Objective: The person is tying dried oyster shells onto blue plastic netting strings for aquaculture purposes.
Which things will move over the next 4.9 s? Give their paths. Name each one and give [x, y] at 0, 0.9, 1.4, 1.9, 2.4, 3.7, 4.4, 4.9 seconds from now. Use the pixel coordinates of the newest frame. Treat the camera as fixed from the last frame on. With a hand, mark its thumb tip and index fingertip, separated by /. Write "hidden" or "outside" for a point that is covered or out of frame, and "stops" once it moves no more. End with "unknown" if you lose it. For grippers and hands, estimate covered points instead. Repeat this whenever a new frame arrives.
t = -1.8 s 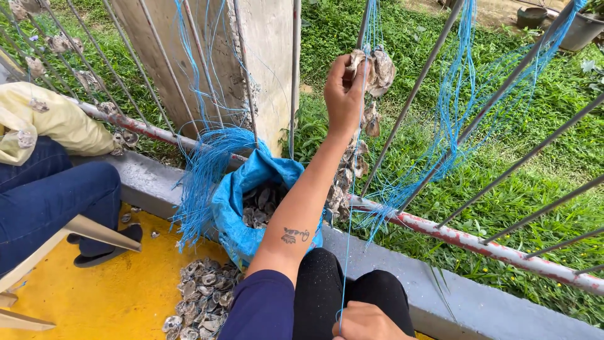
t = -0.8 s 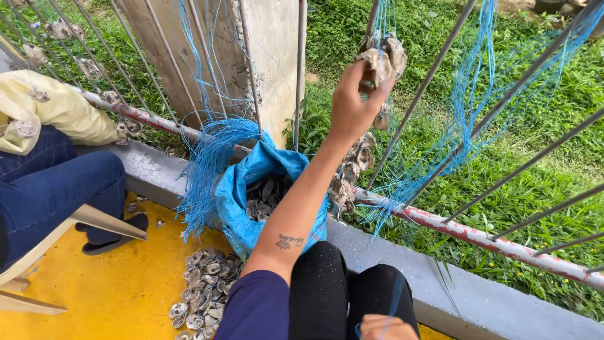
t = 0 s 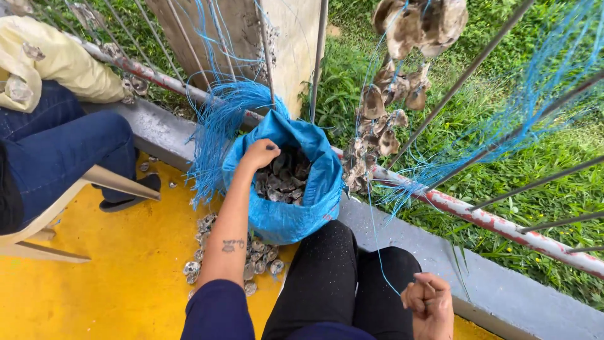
blue plastic string: [377, 247] [387, 243] [432, 214] [398, 160] [377, 145] [397, 165] [414, 213] [409, 244]
brown and white oyster shell: hidden hidden [303, 130] [334, 125] [349, 139] [394, 172] [401, 188] [370, 160]
left hand: [280, 151]/[277, 149] [279, 165]/[281, 159] [297, 132]/[295, 131] [332, 128]/[336, 115] [344, 134]/[351, 125] [400, 193]/[408, 170] [416, 195]/[409, 183] [376, 166]/[375, 152]
right hand: [442, 298]/[423, 277] [437, 280]/[424, 273] [457, 246]/[457, 236] [415, 168]/[418, 163] [392, 153]/[392, 146] [400, 171]/[398, 165] [416, 244]/[412, 234] [459, 318]/[447, 305]

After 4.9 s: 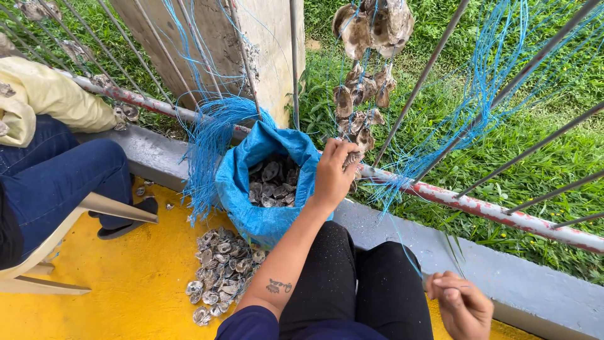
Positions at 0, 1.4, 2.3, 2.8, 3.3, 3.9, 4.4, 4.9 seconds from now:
blue plastic string: [396, 231] [356, 232] [357, 73] [357, 80] [350, 108] [360, 192] [350, 212] [340, 219]
brown and white oyster shell: [352, 158] [340, 99] [345, 104] [348, 99] [342, 100] [348, 99] [348, 103] [356, 106]
left hand: [359, 162]/[355, 149] [351, 102]/[344, 94] [357, 106]/[350, 97] [359, 103]/[353, 92] [354, 105]/[350, 95] [358, 104]/[352, 95] [357, 104]/[353, 96] [365, 109]/[361, 97]
right hand: [451, 295]/[438, 285] [413, 296]/[401, 290] [373, 73]/[358, 60] [377, 88]/[360, 76] [375, 129]/[353, 118] [357, 281]/[345, 272] [331, 327]/[332, 320] outside/[315, 339]

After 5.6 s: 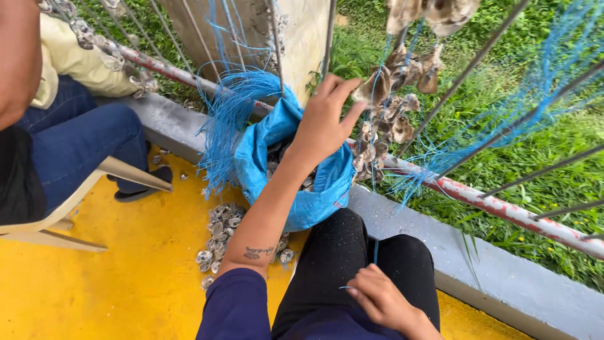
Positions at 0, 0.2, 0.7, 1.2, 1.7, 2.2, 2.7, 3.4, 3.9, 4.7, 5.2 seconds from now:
blue plastic string: [376, 227] [395, 233] [399, 225] [406, 226] [406, 232] [407, 234] [400, 219] [409, 178] [400, 158] [403, 161] [402, 173]
brown and white oyster shell: [373, 88] [376, 74] stops
round pale oyster shell: hidden hidden hidden hidden hidden hidden [299, 143] [347, 134] [375, 143] [409, 171] [396, 182]
left hand: [364, 107]/[361, 83] [322, 128]/[319, 117] [309, 162]/[308, 158] [294, 148]/[292, 149] [294, 145]/[290, 138] [295, 172]/[297, 159] [296, 141]/[295, 144] [327, 117]/[350, 121] [356, 128]/[379, 121] [417, 189]/[400, 148] [415, 196]/[405, 158]
right hand: [350, 293]/[351, 291] [374, 288]/[371, 284] [385, 280]/[381, 276] [396, 270]/[389, 264] [397, 272]/[390, 268] [396, 271]/[391, 267] [413, 238]/[409, 230] [423, 191]/[423, 186] [413, 168]/[416, 164] [402, 197]/[424, 161] [405, 182]/[405, 182]

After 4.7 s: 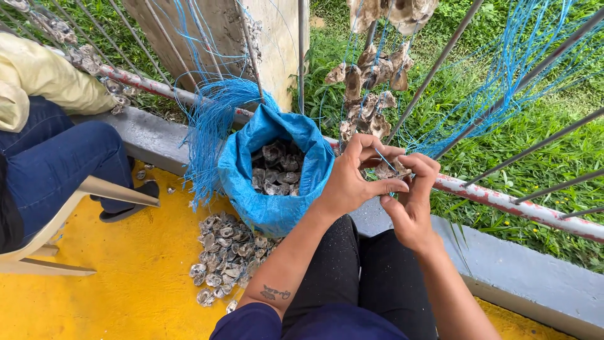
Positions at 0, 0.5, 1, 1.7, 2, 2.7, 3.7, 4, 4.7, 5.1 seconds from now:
blue plastic string: [385, 161] [386, 172] [388, 187] [383, 218] [379, 220] [387, 208] [373, 163] [367, 148] [369, 147] [367, 177]
round pale oyster shell: [392, 170] [381, 181] [377, 188] [361, 181] [357, 169] [353, 134] [358, 169] [354, 168] [356, 163] [357, 164]
left hand: [401, 188]/[381, 148] [400, 194]/[388, 158] [396, 202]/[389, 190] [367, 185]/[360, 179] [370, 172]/[357, 168] [366, 137]/[354, 135] [367, 171]/[356, 168] [365, 169]/[353, 167] [372, 167]/[358, 164] [367, 167]/[358, 163]
right hand: [387, 196]/[405, 159] [389, 181]/[390, 181] [395, 189]/[395, 189] [405, 261]/[404, 262] [392, 283]/[393, 284] [410, 264]/[410, 266] [387, 152]/[378, 142] [376, 144]/[363, 131] [387, 147]/[364, 138] [374, 217]/[363, 205]

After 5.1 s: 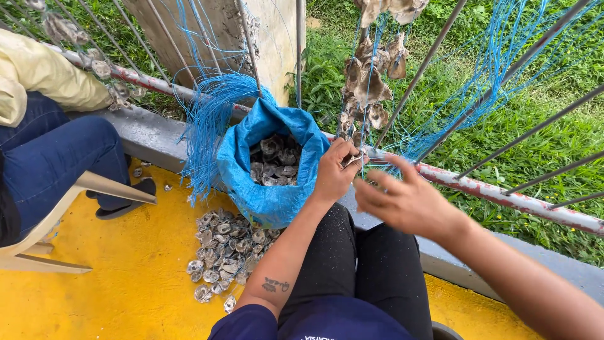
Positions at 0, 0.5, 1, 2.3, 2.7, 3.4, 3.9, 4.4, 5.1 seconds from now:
blue plastic string: [363, 170] [363, 190] [369, 202] [365, 209] [380, 198] [389, 199] [391, 203] [392, 205] [388, 196]
round pale oyster shell: [354, 159] [353, 157] [353, 157] [359, 162] [354, 146] stops
left hand: [363, 161]/[354, 157] [367, 160]/[354, 160] [367, 159]/[356, 160] [374, 164]/[365, 161] [334, 165]/[327, 144] [279, 154]/[276, 149] [294, 179]/[287, 172] [287, 178]/[278, 172] [287, 149]/[286, 146]
right hand: [371, 208]/[360, 196] [351, 264]/[354, 251] [356, 279]/[357, 266] [352, 262]/[355, 268] [375, 229]/[365, 227] [396, 226]/[387, 219] [391, 232]/[384, 227] [393, 234]/[384, 229] [394, 209]/[393, 206]

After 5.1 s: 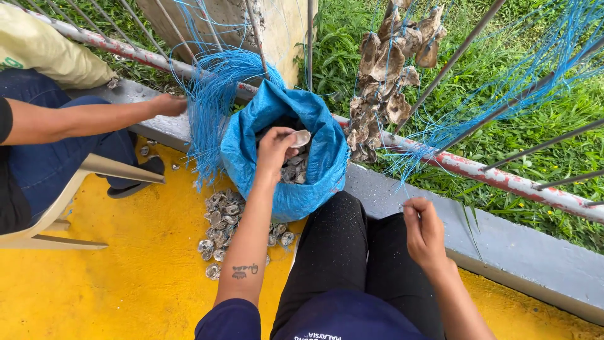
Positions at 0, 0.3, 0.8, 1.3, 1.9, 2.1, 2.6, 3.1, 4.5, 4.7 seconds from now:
blue plastic string: [403, 194] [371, 168] [371, 151] [381, 150] [385, 155] [383, 160] [381, 177] [384, 193] [377, 198] [368, 220]
small white oyster shell: [299, 139] [318, 138] [351, 147] [361, 151] [379, 165] [383, 170] [382, 192] [383, 198] [360, 202] [359, 197]
left hand: [292, 136]/[292, 132] [314, 135]/[318, 135] [347, 141]/[355, 148] [356, 148]/[359, 146] [371, 155]/[371, 154] [378, 163]/[377, 163] [390, 195]/[389, 183] [388, 194]/[381, 187] [365, 199]/[359, 196] [363, 193]/[359, 187]
right hand: [408, 209]/[408, 205] [383, 175]/[385, 170] [380, 157]/[383, 154] [388, 160]/[391, 159] [401, 164]/[396, 157] [384, 170]/[386, 162] [383, 186]/[383, 180] [383, 224]/[382, 218] [392, 205]/[388, 200] [381, 226]/[376, 222]

